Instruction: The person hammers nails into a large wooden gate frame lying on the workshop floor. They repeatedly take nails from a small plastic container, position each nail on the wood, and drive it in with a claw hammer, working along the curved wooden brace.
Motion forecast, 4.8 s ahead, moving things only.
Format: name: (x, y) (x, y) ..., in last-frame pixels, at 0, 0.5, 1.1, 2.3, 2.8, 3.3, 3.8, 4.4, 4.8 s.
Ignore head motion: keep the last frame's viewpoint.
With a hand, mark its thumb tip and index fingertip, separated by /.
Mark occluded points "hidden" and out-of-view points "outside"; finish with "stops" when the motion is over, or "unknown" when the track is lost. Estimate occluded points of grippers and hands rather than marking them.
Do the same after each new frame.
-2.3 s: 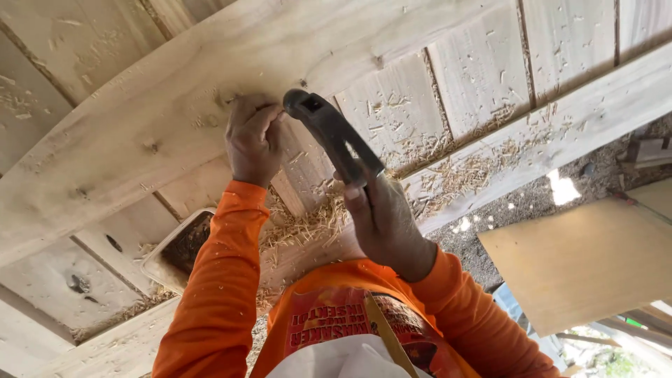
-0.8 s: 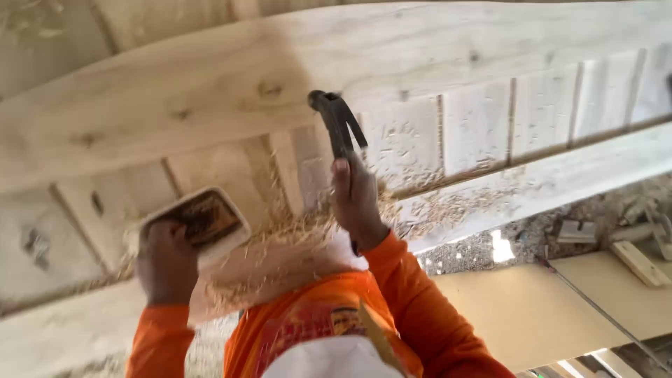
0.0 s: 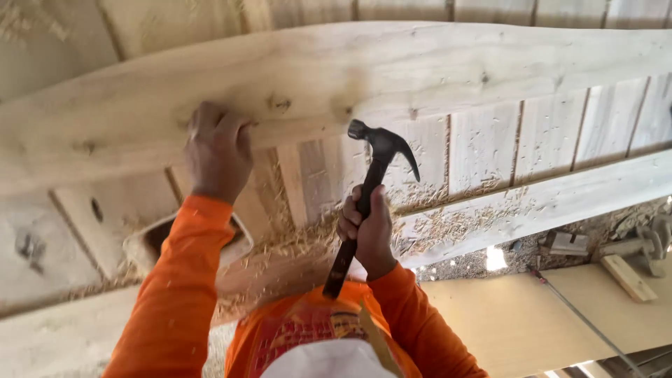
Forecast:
black claw hammer: (375, 176) (363, 171) (348, 166) (355, 51) (386, 55) (417, 97) (330, 86) (391, 79) (326, 75)
left hand: (245, 130)/(247, 125) (248, 124)/(253, 116) (247, 111)/(246, 110) (309, 35)/(311, 28) (281, 44)/(283, 16) (223, 83)/(234, 65) (187, 253)/(180, 243) (186, 247)/(182, 245) (171, 172)/(169, 167)
right hand: (381, 188)/(355, 201) (372, 182)/(350, 195) (357, 190)/(359, 174) (362, 77)/(353, 106) (388, 94)/(364, 116) (393, 134)/(363, 130) (328, 111)/(322, 130) (370, 110)/(350, 125) (327, 99)/(329, 116)

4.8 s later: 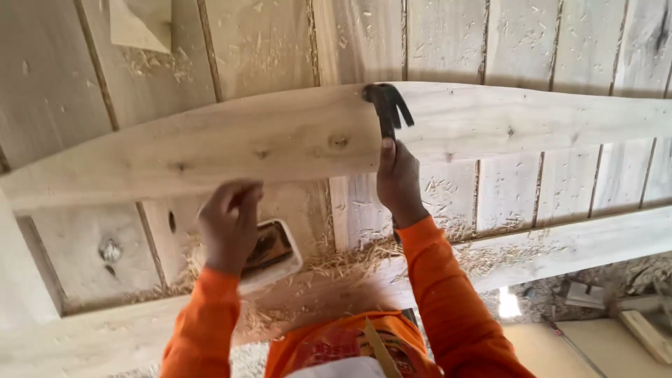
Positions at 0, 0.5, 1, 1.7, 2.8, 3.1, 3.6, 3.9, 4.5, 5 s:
black claw hammer: (386, 122) (390, 139) (361, 130) (316, 116) (298, 121) (338, 155) (344, 192) (333, 201) (333, 205) (352, 216)
left hand: (255, 191)/(253, 187) (274, 104)/(275, 103) (267, 100)/(270, 94) (240, 114)/(244, 92) (250, 265)/(247, 264) (247, 217)/(246, 216) (272, 172)/(277, 169) (275, 178)/(276, 177) (281, 177)/(284, 175) (260, 196)/(260, 184)
right hand: (387, 140)/(383, 154) (392, 157)/(386, 175) (369, 150)/(358, 173) (316, 137)/(311, 120) (304, 143)/(308, 152) (340, 171)/(344, 187) (350, 212)/(348, 226) (343, 226)/(340, 240) (340, 235)/(330, 223) (345, 246)/(335, 239)

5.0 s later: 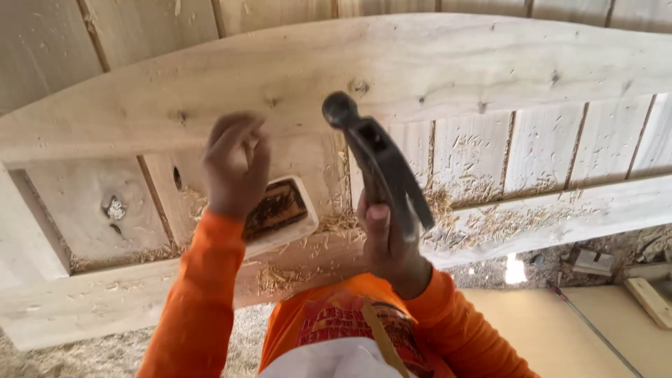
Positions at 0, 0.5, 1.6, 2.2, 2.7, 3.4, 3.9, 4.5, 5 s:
black claw hammer: (378, 168) (330, 159) (323, 142) (324, 143) (225, 97) (152, 74) (171, 58) (180, 85) (223, 113)
left hand: (272, 148)/(271, 134) (261, 223)/(257, 224) (233, 226)/(239, 221) (141, 78)/(141, 78) (145, 71)/(144, 73) (107, 100)/(95, 61) (94, 98)/(76, 60) (109, 149)/(109, 134) (155, 153)/(151, 146)
right hand: (371, 202)/(357, 196) (337, 202)/(338, 197) (329, 168)/(334, 175) (328, 167)/(338, 182) (230, 134)/(257, 152) (176, 104)/(201, 109) (199, 97)/(228, 116) (173, 106)/(199, 109) (234, 136)/(257, 147)

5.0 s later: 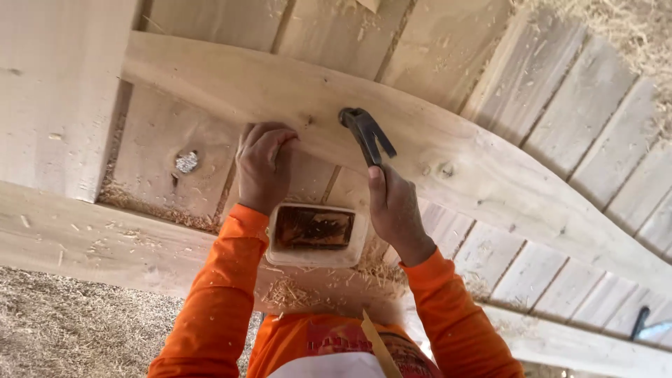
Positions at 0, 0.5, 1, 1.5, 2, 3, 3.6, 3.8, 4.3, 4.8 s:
black claw hammer: (369, 142) (326, 176) (329, 170) (353, 160) (371, 196) (405, 183) (303, 165) (157, 88) (149, 62) (277, 144)
left hand: (288, 141)/(291, 135) (292, 145)/(293, 141) (263, 139)/(254, 123) (262, 143)/(251, 127) (263, 143)/(253, 125) (291, 162)/(280, 68) (181, 209)/(122, 193) (135, 201)/(63, 193) (139, 203)/(71, 193) (137, 205)/(64, 197)
right hand: (374, 166)/(373, 180) (338, 203)/(343, 208) (349, 203)/(350, 199) (357, 184)/(361, 183) (364, 201)/(358, 193) (412, 207)/(407, 225) (307, 188)/(320, 191) (181, 129)/(211, 141) (162, 101)/(204, 120) (284, 172)/(300, 190)

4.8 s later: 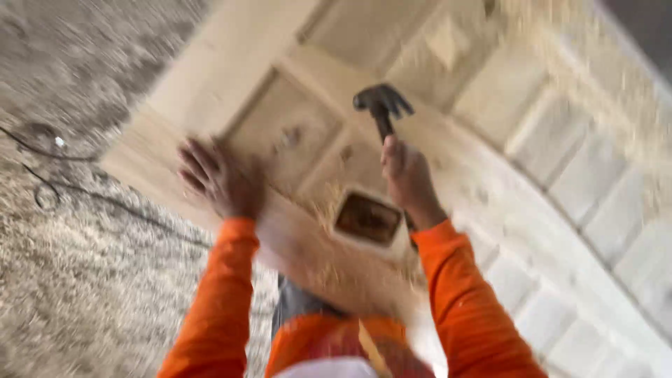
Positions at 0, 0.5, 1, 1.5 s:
black claw hammer: (383, 120) (492, 280) (482, 298) hidden
small white plastic nail container: (370, 222) (373, 222) (376, 227) (386, 215)
left hand: (248, 154)/(203, 132) (368, 211)/(366, 205) (369, 214)/(366, 213) (367, 218)/(369, 212)
right hand: (387, 138)/(384, 162) (487, 300)/(481, 302) (465, 312)/(450, 322) unknown

